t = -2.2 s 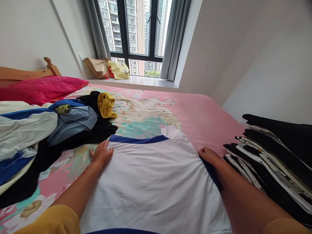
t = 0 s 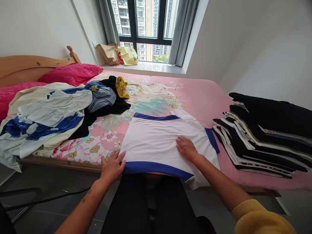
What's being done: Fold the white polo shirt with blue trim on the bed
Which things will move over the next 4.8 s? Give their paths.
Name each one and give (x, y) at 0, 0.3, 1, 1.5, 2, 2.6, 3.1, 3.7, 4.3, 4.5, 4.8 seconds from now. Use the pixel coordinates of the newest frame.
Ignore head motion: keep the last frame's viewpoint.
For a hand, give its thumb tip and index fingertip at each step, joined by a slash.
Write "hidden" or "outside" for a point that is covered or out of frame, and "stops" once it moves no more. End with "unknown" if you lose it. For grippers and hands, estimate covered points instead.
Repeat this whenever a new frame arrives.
white polo shirt with blue trim: (165, 144) (165, 144) (165, 144) (158, 139) (156, 139) (159, 141) (165, 142) stops
left hand: (125, 159)/(127, 152) (145, 157)/(148, 150) (141, 128)/(139, 123) (135, 113)/(134, 111) (135, 112)/(135, 113) (137, 113)/(136, 111) (154, 127)/(156, 122) (145, 150)/(147, 140) (133, 171)/(141, 159) (119, 175)/(124, 163) (144, 189)/(145, 184)
right hand: (177, 145)/(174, 141) (158, 157)/(153, 149) (170, 127)/(170, 123) (178, 114)/(177, 113) (175, 110)/(176, 112) (165, 125)/(164, 122) (165, 126)/(165, 121) (174, 147)/(173, 139) (183, 176)/(176, 164) (195, 187)/(194, 173) (184, 184)/(180, 181)

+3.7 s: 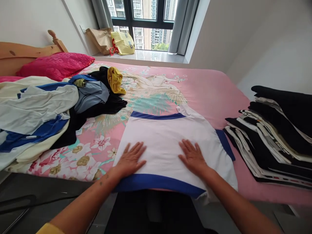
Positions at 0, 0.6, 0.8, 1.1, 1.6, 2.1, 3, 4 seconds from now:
left hand: (144, 161)/(146, 147) (130, 190)/(140, 174) (112, 198)/(119, 181) (145, 219)/(146, 207) (193, 206)/(197, 203) (185, 188)/(185, 189) (110, 192)/(111, 191) (109, 199)/(111, 194)
right hand: (179, 155)/(178, 144) (192, 195)/(183, 178) (209, 211)/(206, 192) (195, 207)/(189, 202) (206, 206)/(206, 205) (199, 198)/(195, 196) (209, 219)/(210, 214) (213, 207)/(214, 198)

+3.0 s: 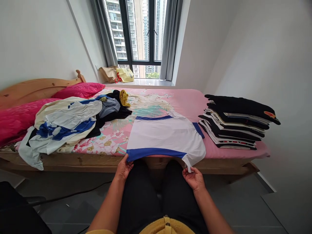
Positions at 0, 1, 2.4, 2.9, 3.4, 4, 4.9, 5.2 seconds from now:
white polo shirt with blue trim: (163, 136) (163, 137) (163, 136) (162, 136) (163, 135) (161, 129) stops
left hand: (129, 155)/(129, 156) (129, 157)/(129, 156) (130, 156)/(129, 155) (132, 155)/(131, 159) (130, 148)/(129, 156) (133, 130)/(132, 132) (143, 134)/(142, 133) (144, 140)/(143, 133)
right hand: (189, 168)/(190, 166) (193, 163)/(194, 160) (197, 160)/(194, 158) (196, 159)/(193, 158) (200, 148)/(198, 150) (194, 120)/(193, 121) (194, 134)/(195, 132) (200, 136)/(199, 134)

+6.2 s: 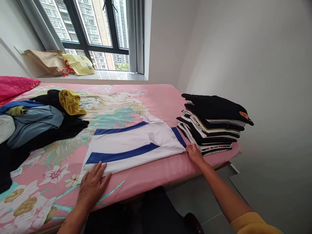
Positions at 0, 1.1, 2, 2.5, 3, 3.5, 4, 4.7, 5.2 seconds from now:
left hand: (108, 174)/(106, 163) (109, 174)/(106, 163) (85, 179)/(76, 188) (82, 179)/(81, 175) (92, 163)/(94, 157) (97, 158)/(90, 158) unknown
right hand: (189, 149)/(186, 148) (186, 149)/(188, 146) (184, 155)/(182, 153) (183, 154)/(183, 154) (183, 154)/(182, 153) (182, 152)/(182, 150) (186, 150)/(182, 150) (184, 149)/(183, 151) (180, 149)/(182, 151)

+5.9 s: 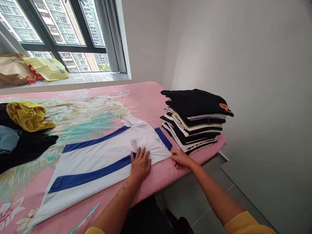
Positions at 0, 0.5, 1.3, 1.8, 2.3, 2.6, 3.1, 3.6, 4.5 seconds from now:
white polo shirt with blue trim: (116, 156) (115, 157) (112, 159) (112, 159) (112, 158) (112, 158) (109, 159) (109, 159) (107, 166)
right hand: (171, 158)/(171, 158) (171, 158)/(170, 159) (153, 165)/(151, 157) (146, 146)/(144, 145) (146, 134)/(146, 135) (146, 133)/(147, 133) (144, 150)/(146, 143) (145, 164)/(144, 155) (150, 181)/(147, 174)

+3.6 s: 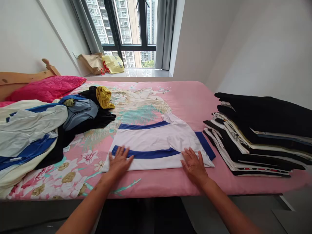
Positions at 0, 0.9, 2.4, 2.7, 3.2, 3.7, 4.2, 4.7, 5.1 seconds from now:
white polo shirt with blue trim: (158, 144) (153, 147) (154, 145) (154, 143) (155, 143) (155, 144) (155, 144) (150, 147) (149, 147)
left hand: (131, 156)/(129, 147) (114, 155)/(114, 152) (143, 165)/(143, 155) (193, 181)/(196, 169) (209, 185)/(208, 168) (170, 158)/(168, 146) (132, 143)/(130, 135) (124, 129)/(121, 122) (124, 129)/(125, 124)
right hand: (184, 160)/(182, 151) (186, 177)/(185, 170) (207, 162)/(205, 156) (207, 154)/(207, 156) (207, 149)/(208, 149) (189, 159)/(186, 151) (176, 141)/(174, 137) (170, 121)/(173, 115) (168, 120)/(170, 118)

